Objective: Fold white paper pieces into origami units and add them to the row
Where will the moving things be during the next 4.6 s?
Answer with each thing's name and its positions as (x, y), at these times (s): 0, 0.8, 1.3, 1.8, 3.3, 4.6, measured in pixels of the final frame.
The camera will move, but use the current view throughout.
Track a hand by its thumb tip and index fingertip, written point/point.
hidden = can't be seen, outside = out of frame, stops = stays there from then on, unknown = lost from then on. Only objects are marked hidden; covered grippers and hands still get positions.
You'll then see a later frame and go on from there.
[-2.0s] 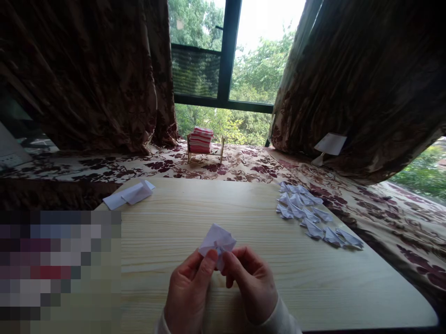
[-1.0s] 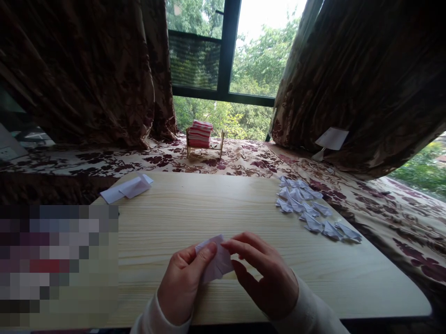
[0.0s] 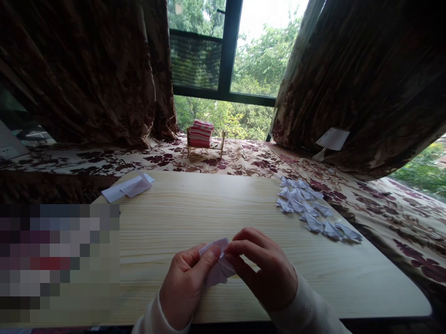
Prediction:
left hand: (221, 248)/(231, 245) (221, 247)/(234, 246) (223, 250)/(233, 255) (222, 254)/(227, 271) (228, 263)/(230, 273) (217, 252)/(223, 266)
right hand: (230, 254)/(224, 259) (230, 249)/(231, 257) (230, 255)/(227, 261) (229, 255)/(231, 264) (226, 257)/(215, 255) (225, 256)/(220, 261)

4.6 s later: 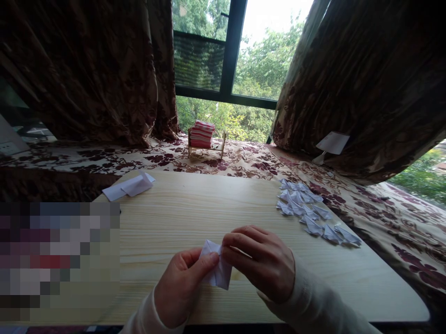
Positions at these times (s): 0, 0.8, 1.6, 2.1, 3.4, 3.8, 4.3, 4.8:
small folded white origami paper: (217, 263) (223, 264) (224, 261) (215, 256) (215, 254) (212, 255) (213, 254) (214, 249)
left hand: (219, 253)/(225, 267) (229, 257)/(235, 257) (214, 247)/(229, 249) (221, 249)/(224, 246) (221, 250)/(223, 265) (222, 250)/(225, 258) (221, 252)/(223, 259) (210, 242)/(223, 243)
right hand: (227, 256)/(222, 261) (225, 243)/(229, 260) (230, 242)/(234, 258) (235, 240)/(227, 244) (229, 254)/(228, 268) (227, 258)/(221, 263) (225, 250)/(228, 263) (226, 247)/(222, 258)

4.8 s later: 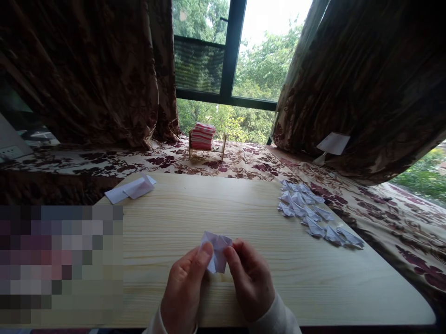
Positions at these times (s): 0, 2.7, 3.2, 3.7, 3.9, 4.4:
small folded white origami paper: (217, 251) hidden hidden (206, 234) (206, 236) (205, 230)

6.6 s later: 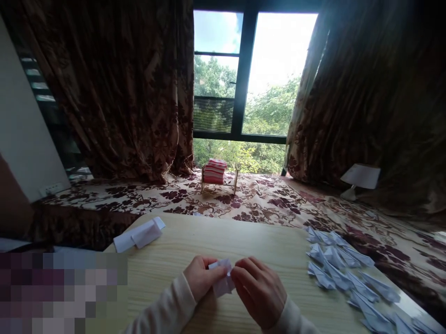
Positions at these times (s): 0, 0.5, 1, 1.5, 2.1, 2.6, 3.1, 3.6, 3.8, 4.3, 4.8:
small folded white origami paper: (222, 276) (225, 277) (228, 277) (228, 275) (232, 276) (233, 283) (233, 282) (236, 285) (237, 296) (230, 264) (236, 278)
left hand: (232, 269)/(229, 279) (232, 273)/(226, 285) (234, 271)/(233, 284) (236, 274)/(234, 284) (239, 273)/(240, 284) (240, 279)/(241, 293) (244, 282)/(244, 292) (246, 283)/(245, 299) (254, 288)/(251, 307) (236, 259)/(240, 264) (238, 264)/(237, 274)
right hand: (235, 274)/(232, 282) (238, 275)/(233, 281) (240, 274)/(240, 281) (238, 271)/(239, 278) (241, 269)/(245, 282) (241, 270)/(246, 284) (239, 273)/(244, 288) (241, 269)/(246, 288) (236, 279)/(241, 288) (242, 261)/(244, 276) (244, 266)/(250, 282)

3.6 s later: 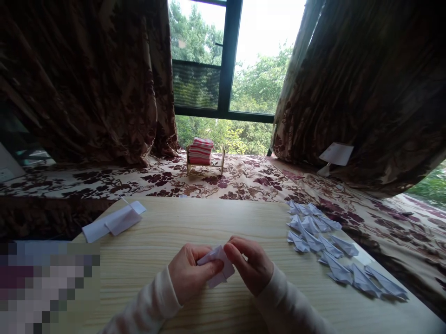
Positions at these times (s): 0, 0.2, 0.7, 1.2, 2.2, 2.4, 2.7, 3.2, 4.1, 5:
small folded white origami paper: (218, 264) (219, 275) (212, 244) (219, 258) (226, 242) (227, 230) (215, 244) (213, 238) stops
left hand: (228, 262)/(227, 276) (237, 267)/(233, 284) (218, 240)/(223, 243) (221, 244)/(220, 253) (210, 231)/(214, 241) (209, 229)/(218, 247) (214, 235)/(219, 243) (210, 234)/(215, 242) (209, 234)/(210, 243) (217, 244)/(220, 246)
right hand: (223, 248)/(229, 265) (218, 259)/(224, 266) (225, 241)/(227, 254) (227, 245)/(233, 260) (236, 236)/(239, 248) (241, 237)/(236, 238) (232, 246)/(221, 243) (221, 254)/(213, 256) (223, 253)/(214, 254) (221, 249)/(218, 256)

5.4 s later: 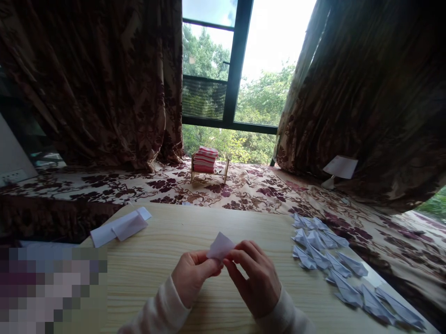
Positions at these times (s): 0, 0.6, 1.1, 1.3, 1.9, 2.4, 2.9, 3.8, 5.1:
small folded white origami paper: (221, 247) (218, 244) (221, 242) (221, 243) (232, 239) (222, 240) (224, 243) (230, 245) (223, 267)
left hand: (226, 262)/(229, 260) (224, 258)/(225, 256) (223, 255)/(221, 268) (226, 256)/(223, 267) (226, 261)/(226, 258) (223, 255)/(224, 259) (226, 258)/(225, 262) (223, 252)/(218, 232) (226, 256)/(232, 263)
right hand: (228, 258)/(226, 263) (231, 249)/(230, 264) (226, 253)/(228, 264) (226, 255)/(224, 264) (235, 249)/(233, 262) (234, 249)/(231, 269) (228, 257)/(228, 267) (239, 256)/(240, 266) (234, 261)/(221, 257)

